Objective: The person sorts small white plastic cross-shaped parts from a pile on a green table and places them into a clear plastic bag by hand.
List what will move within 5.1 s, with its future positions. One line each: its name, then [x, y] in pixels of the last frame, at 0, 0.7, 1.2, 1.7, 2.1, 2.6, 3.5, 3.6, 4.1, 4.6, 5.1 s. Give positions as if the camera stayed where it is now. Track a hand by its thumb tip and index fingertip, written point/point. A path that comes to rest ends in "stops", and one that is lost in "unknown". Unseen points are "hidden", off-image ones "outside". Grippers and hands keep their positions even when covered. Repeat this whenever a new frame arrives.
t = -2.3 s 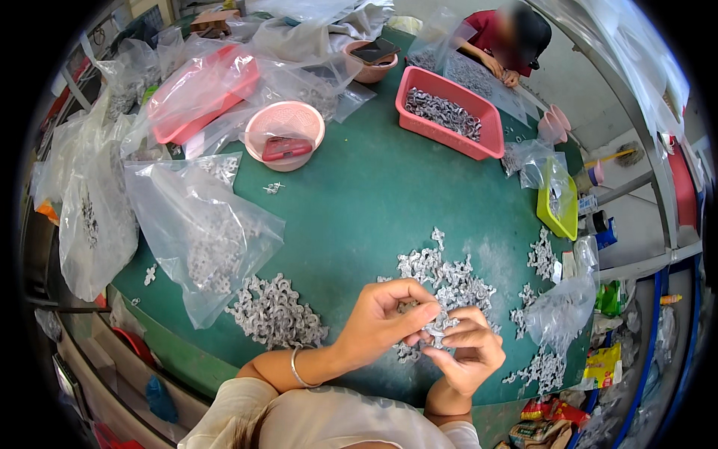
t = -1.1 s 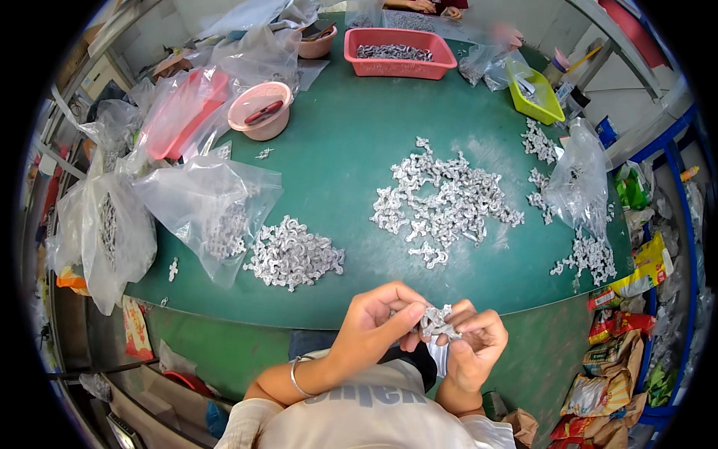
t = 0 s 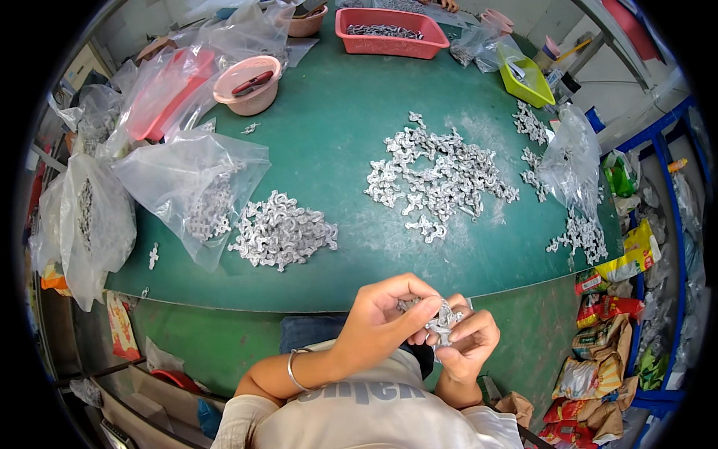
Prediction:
white cross-shaped plastic part: [444, 321] [436, 309] [431, 290] [429, 289] [422, 284] [322, 225] [333, 198] stops
white cross-shaped plastic part: [408, 305] [400, 295] [399, 285] [394, 281] [387, 275] [393, 273] [404, 271] [405, 272] [407, 276] [411, 278] [414, 281]
left hand: [433, 302]/[437, 307] [424, 294]/[431, 295] [417, 287]/[433, 272] [414, 289]/[423, 275] [400, 279]/[408, 266] [325, 237]/[328, 211] [392, 266]/[409, 246] [393, 265]/[411, 248] [393, 266]/[409, 249] [398, 272]/[413, 256] [402, 284]/[419, 262]
right hand: [431, 350]/[452, 337] [431, 332]/[448, 318] [433, 307]/[444, 301] [432, 307]/[440, 302] [428, 299]/[439, 282] [397, 282]/[397, 266] [403, 293]/[416, 279] [404, 296]/[417, 282] [405, 300]/[419, 285] [409, 300]/[420, 287] [408, 299]/[422, 291]

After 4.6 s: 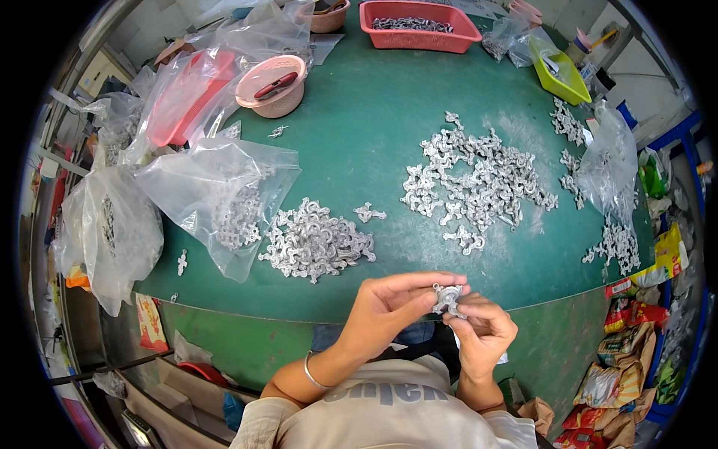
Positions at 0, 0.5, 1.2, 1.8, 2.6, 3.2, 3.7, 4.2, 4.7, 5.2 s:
white cross-shaped plastic part: [448, 300] [451, 303] [454, 307] [481, 316] [481, 318] [480, 317] [478, 314] hidden hidden hidden
white cross-shaped plastic part: [472, 242] [472, 242] [472, 242] [472, 242] [472, 242] [472, 242] [472, 242] [472, 243] [473, 248] [466, 284]
left hand: [435, 297]/[451, 278] [439, 310]/[458, 286] [446, 313]/[465, 285] [467, 322]/[491, 299] [470, 311]/[492, 297] [468, 320]/[492, 302] [466, 318]/[486, 299] [331, 241]/[342, 228] [382, 268]/[391, 250] [448, 299]/[453, 273]
right hand: [444, 320]/[456, 308] [443, 320]/[458, 312] [449, 327]/[462, 318] [471, 335]/[486, 330] [471, 343]/[487, 334] [470, 335]/[483, 332] [472, 334]/[485, 322] [478, 256]/[482, 239] [474, 254]/[481, 243] [476, 280]/[474, 274]

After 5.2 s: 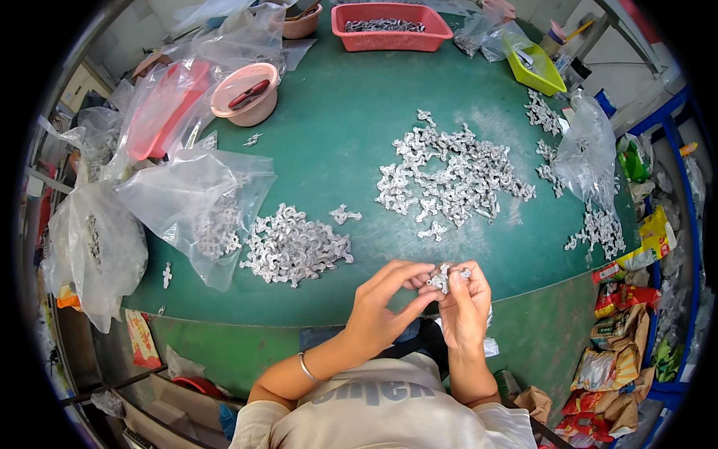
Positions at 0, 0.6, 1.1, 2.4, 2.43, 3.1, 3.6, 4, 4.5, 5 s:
white cross-shaped plastic part: [443, 278] [436, 285] [434, 289] [335, 288] stops
white cross-shaped plastic part: [434, 231] [434, 231] [434, 231] [430, 289] [430, 289] [432, 289] [427, 299] stops
left hand: [427, 294]/[430, 268] [417, 278]/[419, 281] [410, 279]/[413, 282] [410, 290]/[417, 275] [410, 291]/[417, 276] [410, 288]/[422, 282] [413, 303]/[421, 279] [411, 303]/[421, 280] [413, 305]/[421, 284] [417, 303]/[426, 286]
right hand: [453, 274]/[452, 269] [454, 286]/[452, 284] [455, 291]/[452, 284] [452, 293]/[448, 278] [452, 293]/[448, 279] [450, 303]/[450, 295] [434, 319]/[446, 309] [434, 318]/[446, 312] [435, 320]/[450, 309] [436, 317]/[451, 303]

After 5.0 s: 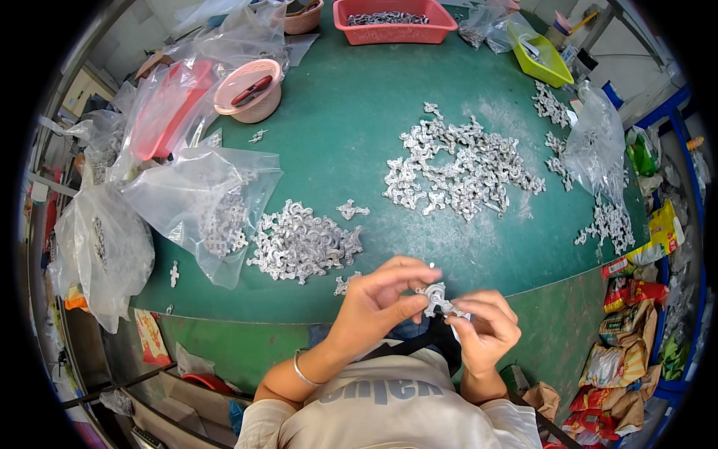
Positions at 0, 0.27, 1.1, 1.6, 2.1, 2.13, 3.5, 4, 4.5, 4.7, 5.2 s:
white cross-shaped plastic part: [438, 300] [440, 304] [444, 286] [444, 297] [445, 282] [447, 279] [581, 251] [627, 184] [627, 177] [627, 177] hidden
left hand: [426, 300]/[435, 283] [425, 293]/[434, 291] [425, 283]/[436, 283] [431, 295]/[437, 297] [433, 280]/[438, 282] [433, 279]/[438, 278] [489, 289]/[499, 264] [503, 299]/[511, 260] [510, 298]/[514, 258] [515, 295]/[515, 255] [519, 286]/[519, 251]
right hand: [445, 315]/[461, 300] [461, 306]/[458, 300] [462, 291]/[464, 280] [461, 283]/[447, 305] [465, 270]/[451, 296] [466, 268]/[453, 294] [576, 255]/[582, 252] [622, 178]/[626, 183] [623, 190]/[621, 186] [620, 178]/[620, 176] [483, 193]/[498, 164]

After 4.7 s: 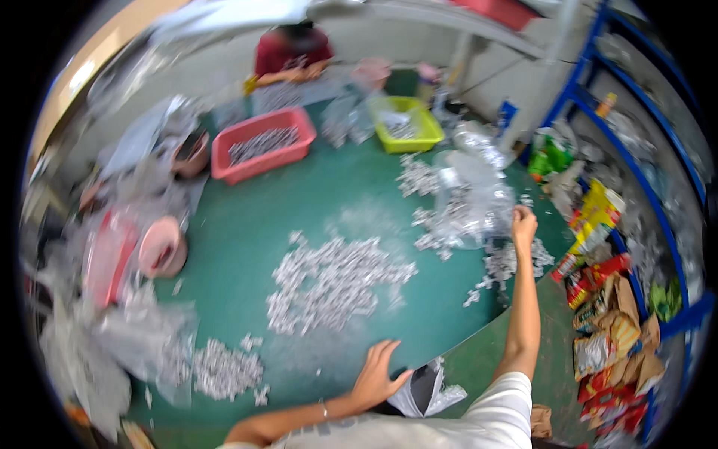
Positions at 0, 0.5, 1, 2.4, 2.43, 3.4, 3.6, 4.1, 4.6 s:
white cross-shaped plastic part: hidden hidden [363, 312] [365, 382] [363, 382] [224, 356] hidden hidden hidden
white cross-shaped plastic part: hidden hidden hidden hidden hidden hidden [375, 322] [386, 315] [349, 371]
left hand: [409, 373]/[397, 342] [407, 367]/[396, 340] [353, 366]/[353, 355] [347, 389]/[351, 380] [347, 388]/[351, 380] [248, 367]/[245, 362] [247, 366]/[243, 357] [273, 369]/[272, 361] [336, 383]/[339, 362]
right hand: [513, 211]/[513, 209] [357, 296]/[365, 266] [378, 321]/[364, 312] [384, 379]/[378, 378] [385, 379]/[379, 380] [388, 338]/[382, 325] [385, 327]/[378, 320] [386, 322]/[386, 319] [356, 381]/[353, 379]

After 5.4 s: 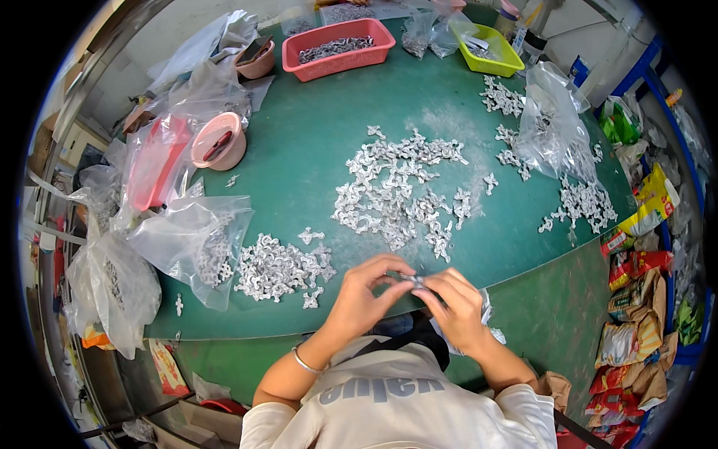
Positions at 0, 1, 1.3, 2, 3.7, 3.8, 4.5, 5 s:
white cross-shaped plastic part: [442, 251] [433, 247] [431, 252] [427, 272] [434, 298] [433, 298] [440, 310] [440, 308]
left hand: [402, 285]/[406, 269] [388, 276]/[388, 257] [394, 276]/[395, 254] [419, 282]/[423, 258] [414, 282]/[423, 290] [414, 282]/[424, 291] [425, 286]/[434, 296] [428, 285]/[439, 293]
right hand: [425, 287]/[430, 277] [424, 259]/[432, 252] [433, 256]/[436, 256] [445, 282]/[442, 273] [454, 312]/[453, 304] [453, 313]/[453, 305] [442, 336]/[452, 319] [441, 335]/[455, 298]

